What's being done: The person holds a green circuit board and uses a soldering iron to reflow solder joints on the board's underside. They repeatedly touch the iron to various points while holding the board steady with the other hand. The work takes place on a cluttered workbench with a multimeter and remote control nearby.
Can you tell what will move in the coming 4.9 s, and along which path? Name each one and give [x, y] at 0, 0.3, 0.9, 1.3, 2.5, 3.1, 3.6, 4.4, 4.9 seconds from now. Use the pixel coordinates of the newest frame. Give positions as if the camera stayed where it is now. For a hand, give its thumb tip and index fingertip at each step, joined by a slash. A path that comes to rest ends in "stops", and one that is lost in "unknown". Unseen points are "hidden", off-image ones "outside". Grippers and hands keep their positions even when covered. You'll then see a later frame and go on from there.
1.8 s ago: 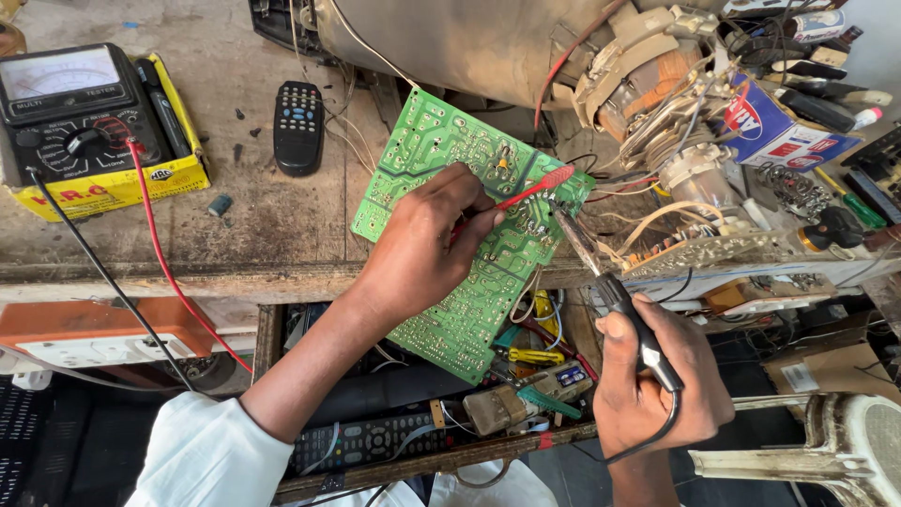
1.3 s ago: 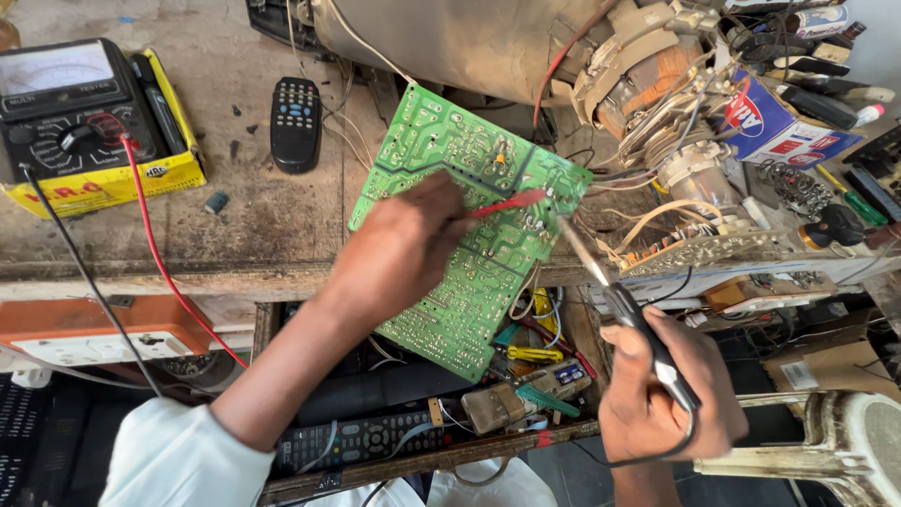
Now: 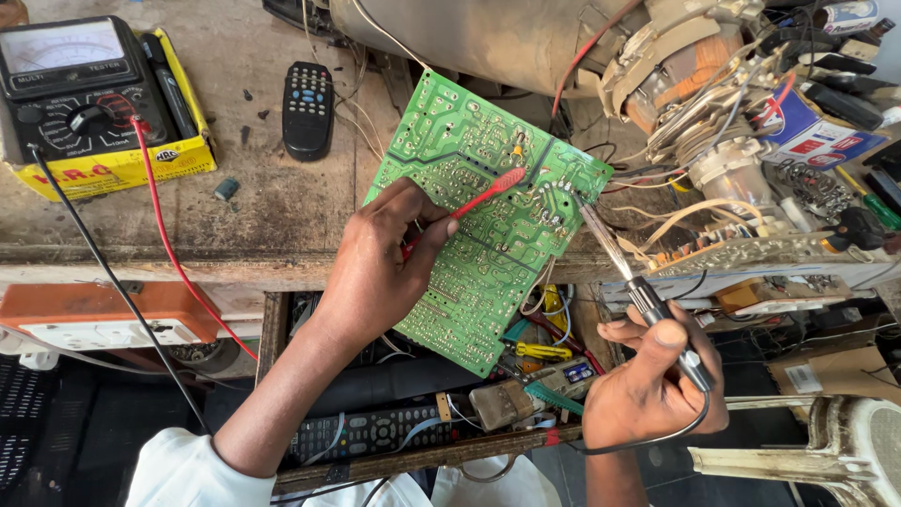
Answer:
black-handled soldering iron: [643, 293] [646, 297] [643, 299] [697, 338] [636, 306] [635, 295] [639, 297] [652, 306] [635, 295]
red toothbrush: [467, 207] [506, 198] [530, 189] [525, 183] [502, 187] [506, 189] [532, 193] [499, 181] [508, 183]
left hand: [449, 225]/[435, 229] [487, 215]/[470, 217] [512, 204]/[497, 202] [505, 201]/[491, 201] [486, 205]/[473, 205] [487, 207]/[471, 209] [515, 206]/[501, 209] [481, 196]/[465, 202] [493, 201]/[475, 204]
right hand: [673, 326]/[655, 310] [676, 324]/[659, 307] [678, 325]/[661, 304] [754, 353]/[714, 345] [656, 331]/[672, 312] [650, 319]/[667, 303] [654, 320]/[668, 303] [671, 328]/[680, 309] [647, 314]/[662, 303]

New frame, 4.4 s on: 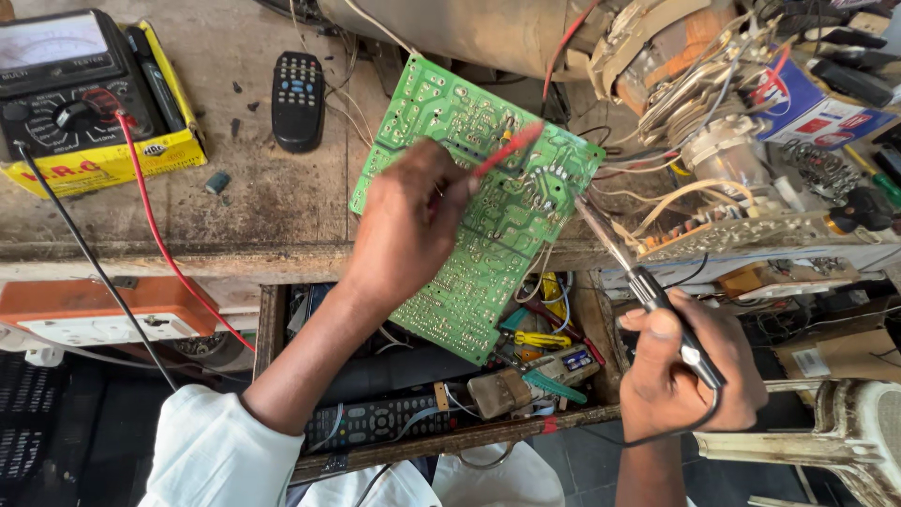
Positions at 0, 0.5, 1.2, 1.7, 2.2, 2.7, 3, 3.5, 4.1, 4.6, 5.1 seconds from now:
black-handled soldering iron: [648, 289] [630, 279] [636, 284] [645, 290] [637, 276] [626, 265] [618, 265] [611, 267] [614, 270] [619, 269] [649, 271]
red toothbrush: [487, 165] [497, 166] [526, 180] [480, 188] [477, 168] [440, 155] [441, 154] [442, 154] [446, 155] [483, 176] [455, 192]
left hand: [470, 181]/[454, 188] [481, 185]/[464, 190] [503, 199]/[490, 200] [459, 205]/[441, 211] [458, 188]/[442, 196] [424, 177]/[408, 182] [424, 175]/[410, 183] [426, 176]/[409, 187] [428, 177]/[412, 188] [465, 197]/[445, 201] [433, 208]/[421, 209]
right hand: [667, 311]/[677, 291] [642, 297]/[658, 285] [664, 310]/[672, 295] [672, 307]/[669, 298] [658, 294]/[661, 283] [663, 283]/[652, 271] [648, 283]/[645, 274] [635, 284]/[638, 274] [636, 286]/[639, 278] [643, 287]/[643, 277] [684, 296]/[676, 278]

